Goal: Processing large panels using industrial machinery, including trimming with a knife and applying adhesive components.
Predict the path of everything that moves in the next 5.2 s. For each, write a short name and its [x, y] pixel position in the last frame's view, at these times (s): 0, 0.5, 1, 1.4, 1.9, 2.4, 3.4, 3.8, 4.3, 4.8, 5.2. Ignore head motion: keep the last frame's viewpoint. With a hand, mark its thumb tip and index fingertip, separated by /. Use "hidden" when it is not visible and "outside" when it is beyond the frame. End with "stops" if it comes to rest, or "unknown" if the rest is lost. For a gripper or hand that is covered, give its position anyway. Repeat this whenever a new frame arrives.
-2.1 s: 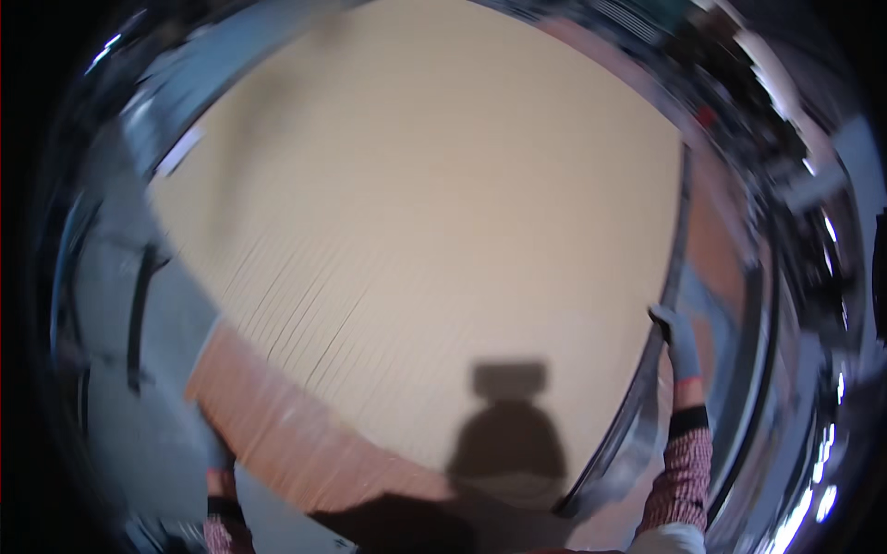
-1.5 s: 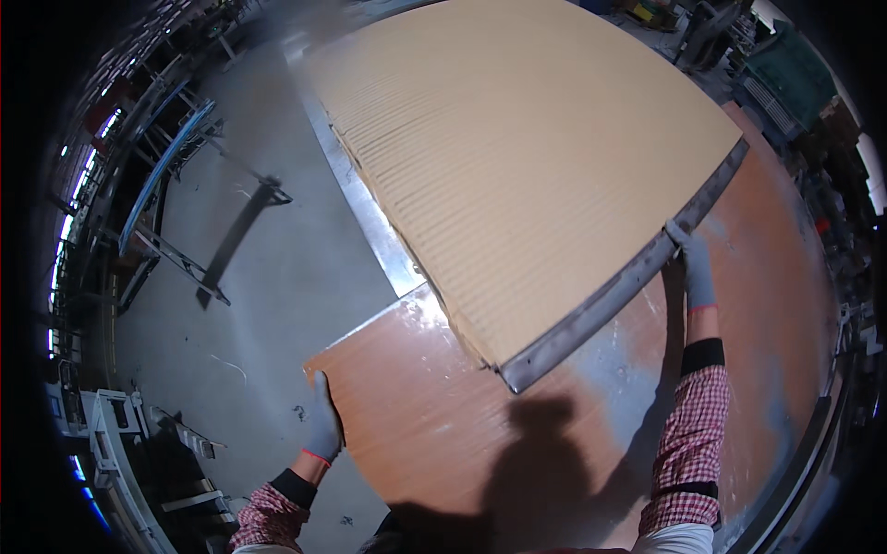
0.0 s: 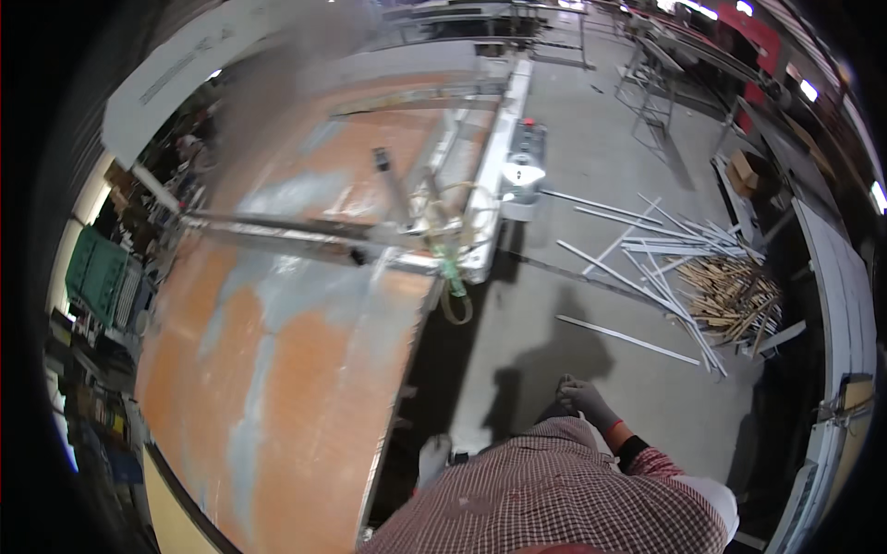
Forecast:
tape-wrapped bundle of strips: [402, 100] [421, 91] [435, 86] [428, 78] [386, 50] [422, 47] [411, 30] [411, 30] [411, 30] hidden hidden
long thin metal bar: hidden hidden [464, 31] [464, 31] [464, 31] [451, 26] [420, 45] [418, 63] [418, 64] hidden hidden
left hand: [448, 443]/[448, 444] [574, 154]/[565, 147] [469, 96]/[465, 104] [453, 69]/[446, 75] [418, 59]/[400, 59] [453, 60]/[442, 66] [409, 46]/[414, 47] [407, 64]/[410, 68] [443, 74]/[434, 82] [476, 63]/[470, 60] [560, 20]/[556, 21]
right hand: [566, 387]/[559, 388] [625, 279]/[621, 282] [652, 208]/[656, 214] [624, 149]/[625, 149] [558, 42]/[555, 44] [515, 48]/[506, 45] [452, 45]/[448, 44] [446, 62]/[442, 60] [459, 69]/[450, 66] [528, 38]/[523, 38] [609, 73]/[608, 74]

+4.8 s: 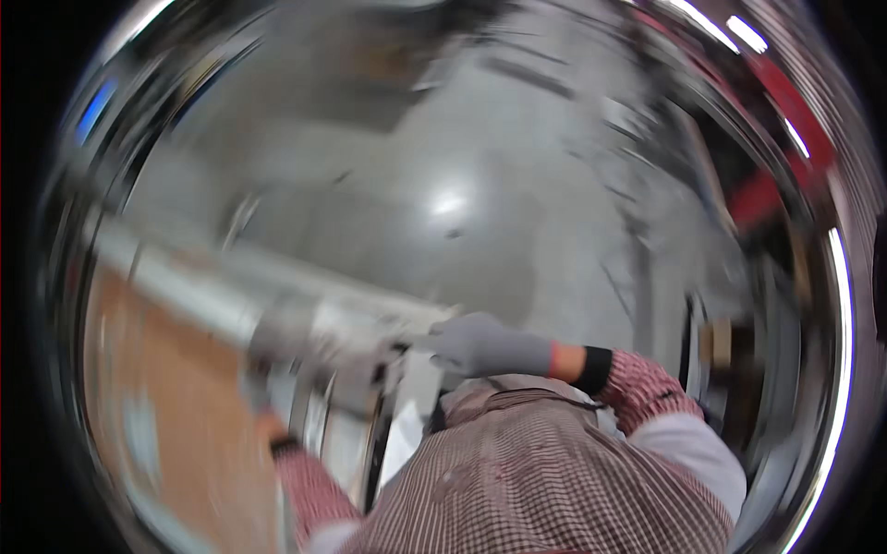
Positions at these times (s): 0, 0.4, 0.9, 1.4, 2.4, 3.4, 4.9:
smooth stack of cardboard sheets: hidden [787, 240] [787, 240] [787, 240] [787, 240] [796, 243] [801, 266]
left hand: [292, 372]/[278, 348] [577, 228]/[556, 200] [695, 237]/[701, 220] [685, 200]/[684, 199] [768, 213]/[768, 216] [783, 243]/[781, 248] [800, 286]/[798, 285]
right hand: [437, 360]/[420, 344] [611, 341]/[609, 336] [688, 256]/[685, 251] [729, 277]/[726, 279] [758, 229]/[757, 231] [792, 280]/[787, 280] [801, 286]/[800, 285]

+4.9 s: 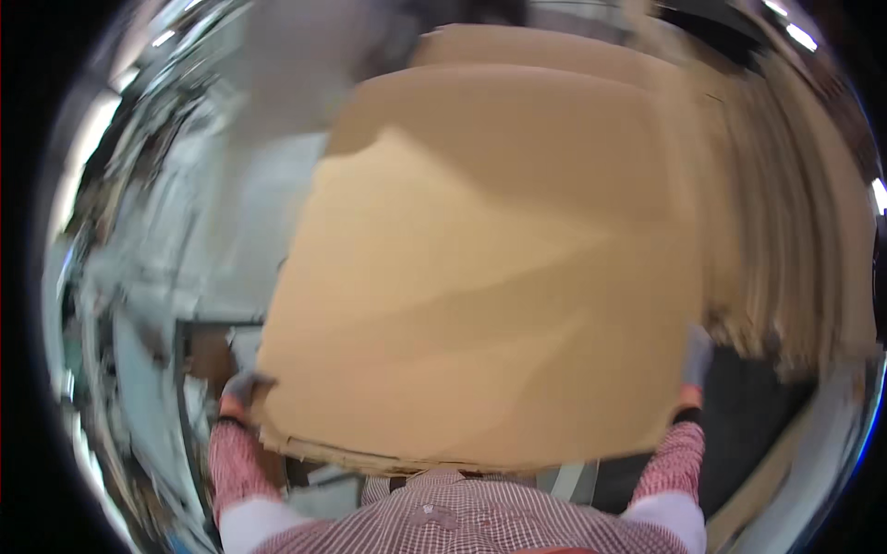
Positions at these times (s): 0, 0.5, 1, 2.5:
smooth stack of cardboard sheets: [492, 270] [468, 269] [510, 295] [467, 277]
left hand: [269, 380]/[273, 373] [290, 355]/[296, 357] [294, 365]/[301, 364] [305, 349]/[313, 354]
right hand: [685, 338]/[683, 334] [738, 333]/[733, 334] [721, 320]/[716, 318] [734, 295]/[729, 303]

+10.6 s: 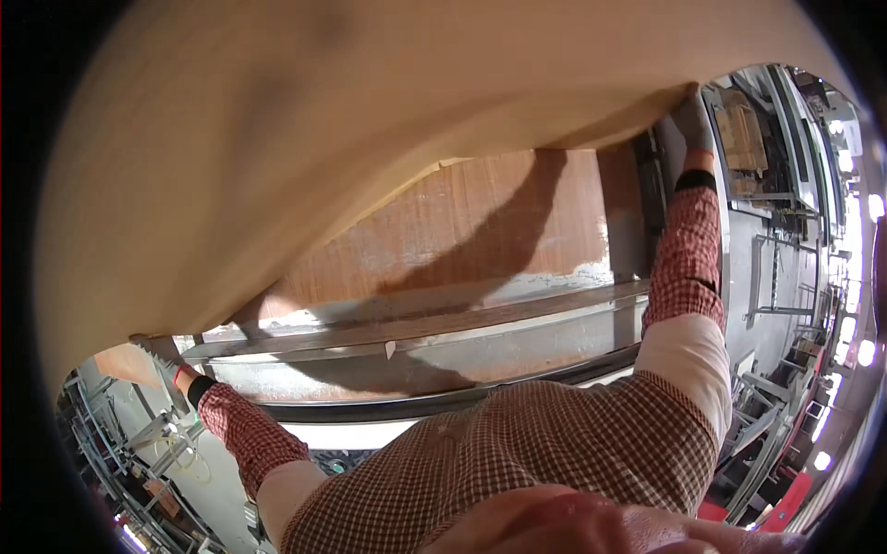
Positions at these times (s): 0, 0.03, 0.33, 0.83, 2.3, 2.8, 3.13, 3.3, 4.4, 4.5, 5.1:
smooth stack of cardboard sheets: [360, 97] [387, 79] [343, 108] [406, 193] [370, 159] [404, 183] [382, 193] [410, 199] [413, 177] [393, 183] [360, 158]
left hand: [139, 338]/[135, 329] [151, 323]/[144, 317] [134, 335]/[132, 321] [121, 290]/[127, 285] [144, 311]/[151, 305] [147, 304]/[161, 291] [129, 308]/[136, 294] [147, 323]/[152, 308] [180, 310]/[172, 317] [217, 302]/[203, 312] [512, 519]/[511, 505]
right hand: [672, 86]/[650, 75] [679, 85]/[658, 75] [669, 74]/[649, 66] [681, 145]/[677, 140] [632, 185]/[636, 186] [638, 180]/[628, 182] [605, 138]/[614, 151] [637, 197]/[640, 196] [609, 244]/[637, 216] [610, 254]/[640, 222] [484, 376]/[482, 344]

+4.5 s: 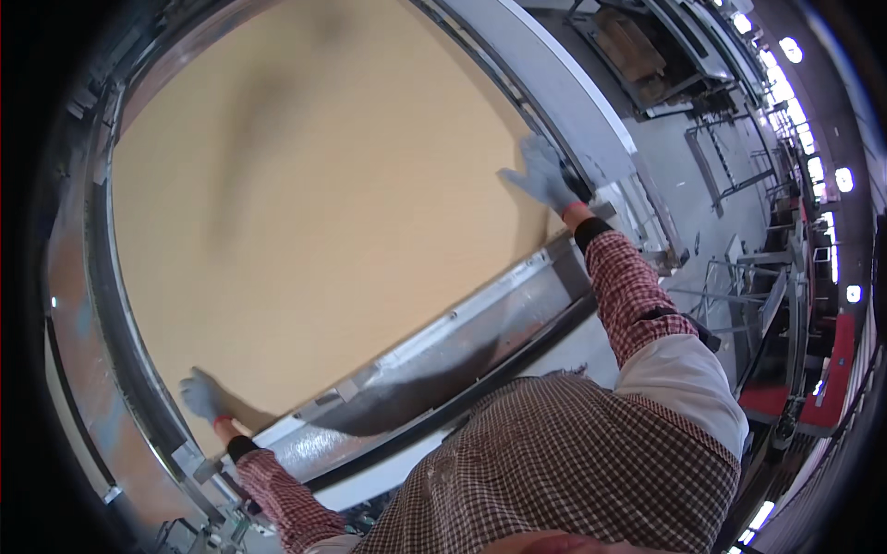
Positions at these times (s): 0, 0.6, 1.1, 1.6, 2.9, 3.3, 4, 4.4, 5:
smooth stack of cardboard sheets: [326, 194] [293, 182] stops
rectangular steel tube: [125, 358] [125, 358] [125, 358] [125, 358] [125, 358] [125, 358] [125, 358] [110, 344] [105, 347]
left hand: [208, 345]/[200, 359] [517, 459]/[513, 446] outside [284, 539]/[283, 531] [203, 459]/[196, 448] [200, 449]/[192, 435] [159, 420]/[163, 414] [126, 367]/[127, 358] [113, 329]/[102, 321]
right hand: [525, 180]/[544, 143] [428, 316]/[416, 287] [384, 499]/[352, 490] [384, 513]/[379, 479] [374, 498]/[398, 490] [372, 497]/[395, 487] [189, 478]/[188, 463] [186, 422]/[185, 417] [162, 425]/[163, 407]

